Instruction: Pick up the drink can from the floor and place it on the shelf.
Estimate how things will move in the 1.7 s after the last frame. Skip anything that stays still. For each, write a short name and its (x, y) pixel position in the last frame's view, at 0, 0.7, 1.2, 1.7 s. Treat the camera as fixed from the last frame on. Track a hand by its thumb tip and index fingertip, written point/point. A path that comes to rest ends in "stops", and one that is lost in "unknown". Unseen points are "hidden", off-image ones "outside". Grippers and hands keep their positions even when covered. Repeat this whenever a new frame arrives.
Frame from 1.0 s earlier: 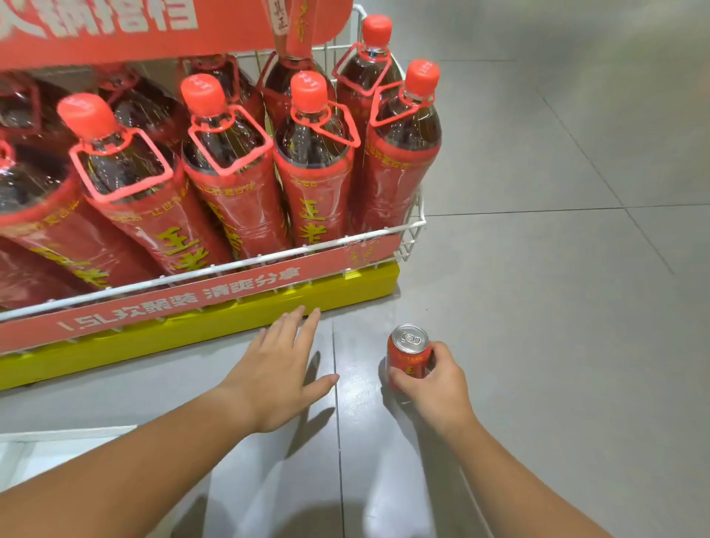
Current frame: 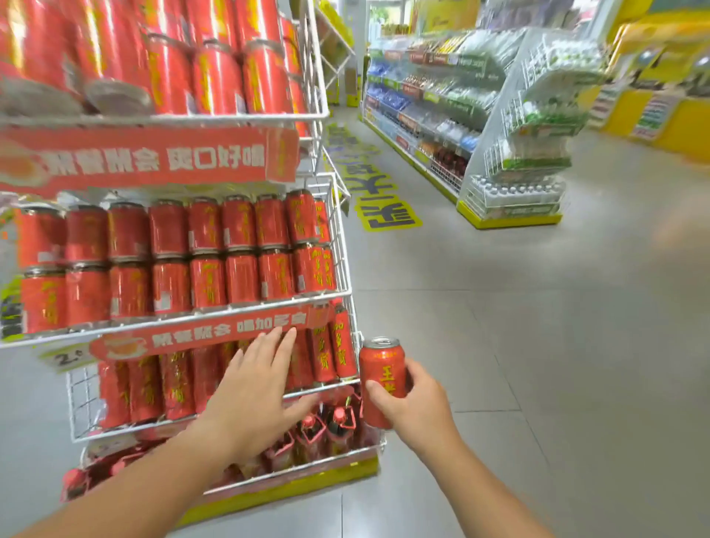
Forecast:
red drink can: (383, 380) outside (173, 23) (170, 41)
left hand: (317, 392)/(292, 325) outside (4, 165)/outside outside
right hand: (369, 388)/(380, 380) outside outside/(210, 6) (132, 12)/(195, 48)

